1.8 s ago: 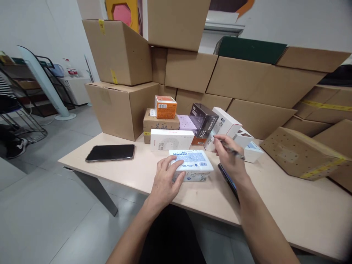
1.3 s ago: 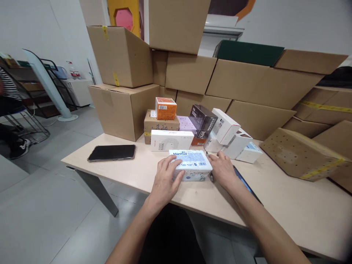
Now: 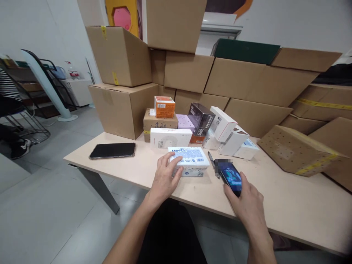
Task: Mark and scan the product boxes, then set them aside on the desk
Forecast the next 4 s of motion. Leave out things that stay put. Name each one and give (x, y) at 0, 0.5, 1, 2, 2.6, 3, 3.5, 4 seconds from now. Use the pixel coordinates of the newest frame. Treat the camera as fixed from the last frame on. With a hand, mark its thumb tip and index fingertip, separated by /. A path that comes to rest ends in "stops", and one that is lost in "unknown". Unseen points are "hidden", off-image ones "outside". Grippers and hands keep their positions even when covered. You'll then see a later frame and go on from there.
white and blue tissue pack: (188, 161) (187, 160) (187, 159) (174, 152) stops
black handheld scanner: (230, 177) (229, 177) (232, 175) (196, 162) stops
left hand: (180, 168)/(182, 158) (181, 169)/(181, 157) (181, 165)/(181, 157) (183, 168)/(184, 153) (185, 173)/(186, 154) (187, 174)/(185, 153) (185, 173)/(185, 154) (185, 172)/(185, 153)
right hand: (227, 183)/(240, 173) (226, 183)/(239, 174) (227, 180)/(244, 173) (191, 173)/(209, 158) (190, 174)/(209, 159) (192, 174)/(208, 159) stops

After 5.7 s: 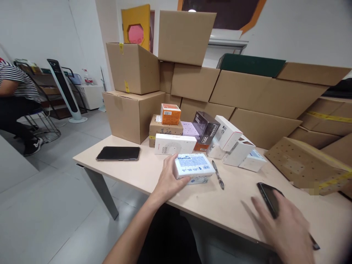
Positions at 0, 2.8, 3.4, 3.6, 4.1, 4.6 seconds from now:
white and blue tissue pack: (194, 168) hidden (261, 144) stops
dotted cardboard box with yellow tape: (307, 166) (236, 151) (191, 160) (198, 163) (194, 165) (194, 162)
left hand: (188, 177)/(178, 154) (161, 159)/(159, 154) (154, 159)/(158, 153) (149, 161)/(158, 155) (149, 161)/(161, 158) (154, 161)/(161, 154)

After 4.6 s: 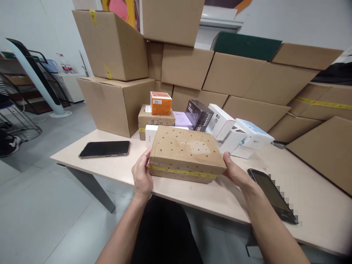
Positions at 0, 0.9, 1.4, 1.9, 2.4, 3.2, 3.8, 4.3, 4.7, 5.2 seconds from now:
black and clear pen: hidden hidden (215, 174) (229, 162) (249, 146) (260, 131) (233, 131) hidden (238, 165) (226, 170)
dotted cardboard box with yellow tape: (186, 154) (192, 148) (187, 151) (187, 151) (187, 151) (186, 150) (184, 149) (186, 149) stops
left hand: (144, 156)/(151, 148) (141, 166)/(149, 152) (145, 158)/(151, 148) (145, 158)/(150, 147) (163, 166)/(148, 148) (163, 162)/(148, 145) (169, 158)/(156, 143) (168, 158)/(156, 143) (164, 163)/(149, 143) (157, 166)/(144, 148)
right hand: (225, 150)/(203, 151) (231, 149)/(214, 149) (223, 147)/(213, 151) (210, 165)/(209, 162) (246, 147)/(238, 141) (223, 129)/(219, 136) (209, 134)/(208, 147) (223, 129)/(218, 137) (231, 159)/(226, 153) (238, 170)/(247, 160)

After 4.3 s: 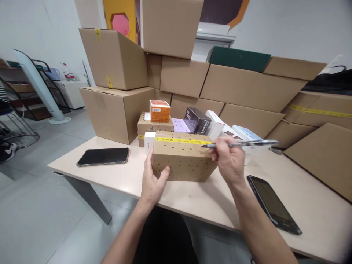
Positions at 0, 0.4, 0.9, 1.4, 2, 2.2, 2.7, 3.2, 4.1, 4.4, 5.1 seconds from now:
black and clear pen: (240, 144) (235, 173) (221, 177) stops
black handheld scanner: (273, 204) (273, 204) (273, 204) (271, 201) (240, 199) (216, 197) (208, 196) (206, 193) (203, 183) (206, 182) (254, 198)
left hand: (167, 166)/(155, 150) (163, 170)/(149, 150) (156, 174)/(143, 156) (196, 196)/(208, 189) (203, 201)/(204, 170) (198, 194)/(193, 166) (199, 193)/(190, 165) (200, 191)/(190, 162) (196, 187)/(187, 161) (196, 188)/(186, 162) (195, 193)/(190, 164)
right hand: (220, 137)/(216, 145) (229, 166)/(224, 160) (238, 178)/(245, 167) (255, 196)/(281, 197) (212, 196)/(249, 185) (199, 189)/(230, 179) (197, 190)/(227, 180) (195, 189)/(224, 178) stops

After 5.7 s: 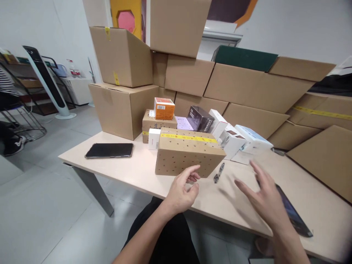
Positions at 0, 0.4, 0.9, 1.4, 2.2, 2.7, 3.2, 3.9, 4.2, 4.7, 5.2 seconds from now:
white and blue tissue pack: (254, 139) (254, 139) (254, 139) (254, 139) (250, 136) (225, 144) (198, 160) (201, 157) (198, 156) stops
dotted cardboard box with yellow tape: (189, 153) (188, 153) (189, 155) (238, 159) (305, 164) stops
left hand: (196, 186)/(198, 167) (196, 181)/(196, 169) (202, 188)/(203, 180) (204, 191)/(208, 187) (204, 189)/(208, 186) (182, 169)/(178, 158) (182, 163)/(173, 153) (179, 161)/(174, 153) (183, 163)/(175, 153) (187, 161)/(176, 152) (178, 156)/(174, 153)
right hand: (237, 178)/(248, 160) (213, 150)/(207, 136) (216, 164)/(217, 141) unknown

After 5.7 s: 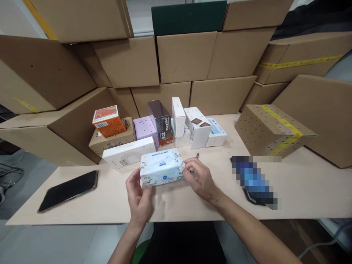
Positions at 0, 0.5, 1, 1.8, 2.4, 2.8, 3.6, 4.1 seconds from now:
white and blue tissue pack: (162, 167) (164, 171) (163, 169) (157, 181) (159, 173) stops
black and clear pen: (195, 161) (193, 168) (202, 157) (211, 189) (198, 174) (199, 196) (198, 183) (199, 181)
left hand: (151, 182)/(138, 170) (150, 188)/(140, 165) (188, 183)/(180, 167) (149, 174)/(153, 176) (165, 185)/(144, 161) (167, 183)/(156, 163) stops
right hand: (186, 170)/(186, 172) (198, 167)/(193, 167) (202, 160)/(199, 159) (190, 179)/(189, 177) (183, 167)/(179, 164) (175, 183)/(172, 180) (174, 176)/(174, 174) (177, 175)/(175, 173)

